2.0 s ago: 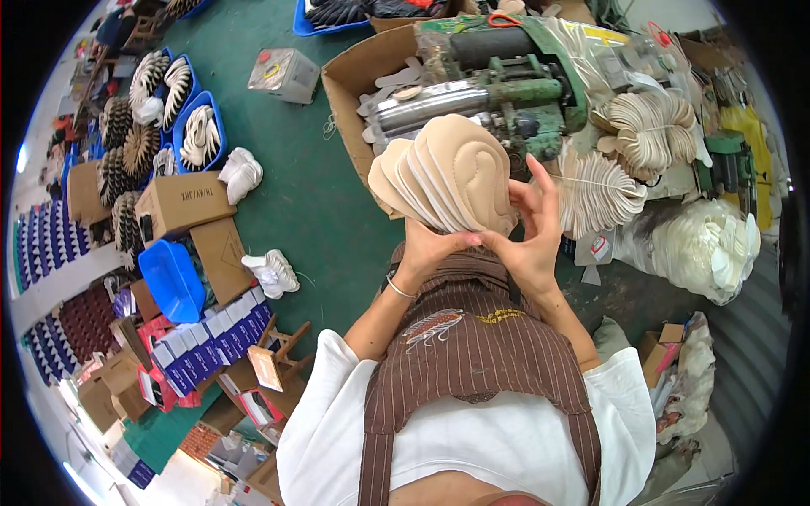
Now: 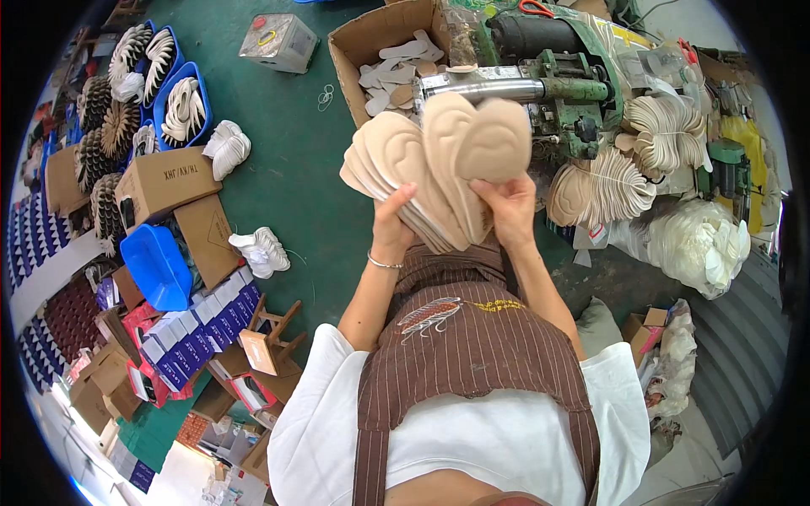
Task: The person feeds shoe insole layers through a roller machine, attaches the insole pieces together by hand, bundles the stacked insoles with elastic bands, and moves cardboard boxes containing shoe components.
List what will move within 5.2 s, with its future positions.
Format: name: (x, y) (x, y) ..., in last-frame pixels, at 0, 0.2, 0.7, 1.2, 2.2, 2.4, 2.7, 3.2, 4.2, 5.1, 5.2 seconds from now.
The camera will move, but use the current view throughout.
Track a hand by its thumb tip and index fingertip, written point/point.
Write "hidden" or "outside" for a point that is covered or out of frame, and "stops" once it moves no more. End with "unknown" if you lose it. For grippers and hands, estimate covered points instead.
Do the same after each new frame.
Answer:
stack of beige insoles: (402, 175) (402, 181) (401, 172) (387, 174) (389, 175) (394, 173) (407, 181) (419, 184) (395, 185) (399, 171) (373, 166)
pair of beige insoles: (476, 154) (496, 142) (467, 89) hidden hidden hidden hidden hidden hidden hidden hidden
beige insole: hidden hidden hidden hidden (437, 159) (487, 171) (477, 86) hidden hidden hidden hidden
left hand: (413, 189)/(407, 160) (393, 193)/(398, 162) (425, 186)/(407, 154) (415, 182)/(398, 154) (441, 179)/(411, 154) (410, 171)/(401, 147) (428, 175)/(422, 152) (415, 175)/(419, 154) (388, 169)/(407, 155) (403, 161)/(402, 145) (394, 164)/(395, 146)
right hand: (472, 185)/(479, 162) (490, 161)/(494, 150) (447, 179)/(447, 159) (473, 188)/(479, 172) (448, 191)/(450, 178) (487, 180)/(490, 173) (461, 159)/(450, 156) (448, 192)/(449, 172) (498, 159)/(494, 158) (444, 169)/(444, 158) (442, 185)/(444, 171)

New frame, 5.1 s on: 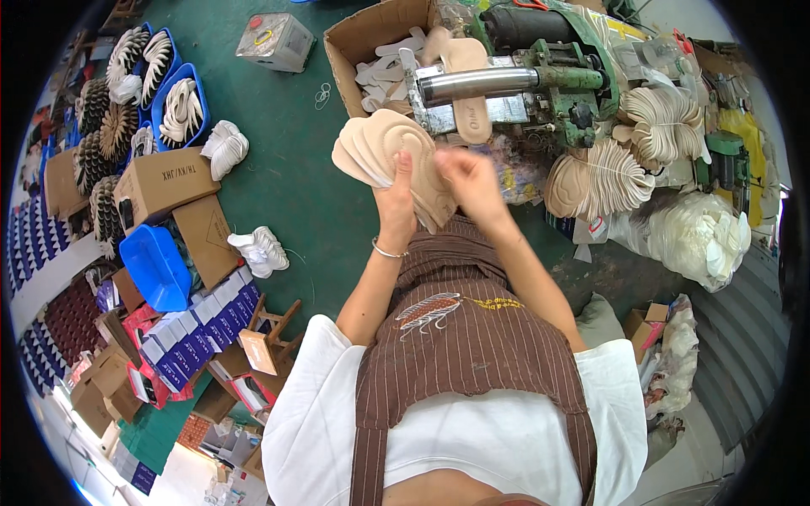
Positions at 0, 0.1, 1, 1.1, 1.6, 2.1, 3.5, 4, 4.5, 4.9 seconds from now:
stack of beige insoles: (392, 162) (367, 157) (381, 154) (392, 167) (392, 160) (413, 161) hidden hidden hidden hidden
beige insole: hidden hidden (422, 158) (463, 158) (447, 57) hidden hidden hidden hidden hidden
beige insole: hidden hidden hidden hidden (450, 157) (466, 84) hidden hidden hidden hidden
banded bundle of insoles: (597, 180) (597, 180) (597, 180) (597, 180) (597, 180) (597, 180) (597, 180) (597, 178) (619, 193) (654, 143)
left hand: (396, 152)/(395, 137) (387, 155)/(389, 138) (391, 153)/(402, 141) (384, 151)/(401, 137) (370, 145)/(398, 126) (413, 144)/(423, 127) (455, 192)/(454, 182) (559, 177)/(536, 153) (550, 208)/(537, 195) (618, 166)/(602, 159)
right hand: (438, 160)/(439, 149) (436, 176)/(439, 162) (440, 182)/(441, 176) (470, 176)/(472, 173) (467, 177)/(468, 169) (447, 170)/(440, 173) (524, 214)/(518, 215) (612, 206)/(627, 212) (650, 210)/(659, 205) (679, 142)/(692, 140)

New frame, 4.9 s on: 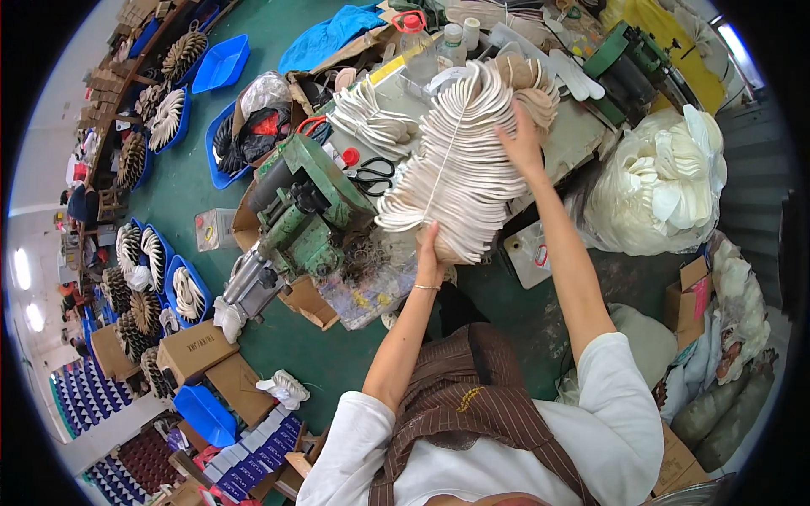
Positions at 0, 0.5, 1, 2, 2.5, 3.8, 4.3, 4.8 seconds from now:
banded bundle of insoles: (456, 167) (433, 182) (434, 199) (422, 195) (405, 228) hidden hidden hidden
large cardboard box of insoles: (304, 297) (304, 297) (304, 297) (304, 297) (304, 297) (292, 264) (306, 252) (305, 275)
beige insole: hidden hidden hidden hidden hidden hidden (304, 234) (282, 246)
left hand: (437, 225)/(438, 221) (411, 247)/(394, 250) (416, 172)/(408, 164) (451, 268)/(460, 251) outside (317, 322)/(307, 331) (327, 314)/(324, 316) (316, 338)/(318, 336)
right hand: (495, 128)/(514, 105) (465, 164)/(480, 137) (420, 177)/(458, 119) (437, 156)/(477, 129) (421, 233)/(457, 208) (267, 233)/(278, 213) (311, 272)/(315, 246) (293, 233)/(286, 226)

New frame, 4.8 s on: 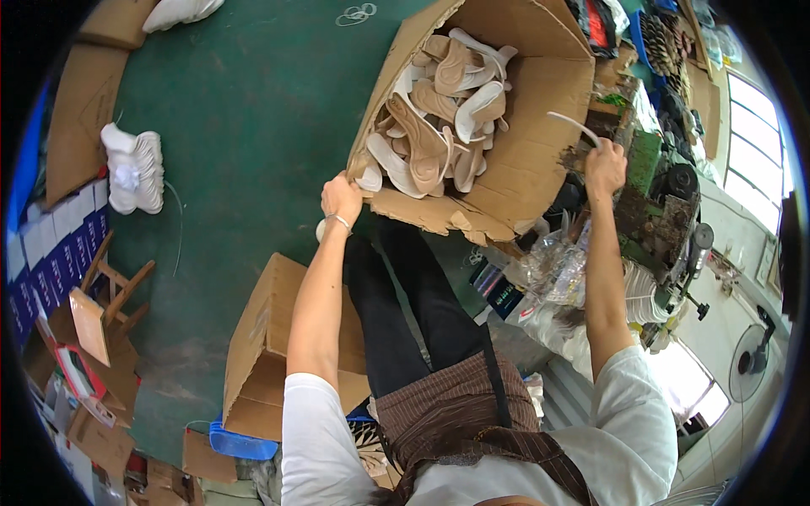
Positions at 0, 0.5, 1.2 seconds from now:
large cardboard box of insoles: (462, 116) (258, 179) (178, 285)
beige insole: (576, 125) (300, 118) hidden
empty cardboard box: (278, 354) (278, 354) (293, 377)
left hand: (354, 181)/(350, 177) (204, 312)/(201, 308) (346, 345)/(345, 354)
right hand: (599, 151)/(604, 138) (379, 198)/(394, 178) (374, 278)/(370, 276)

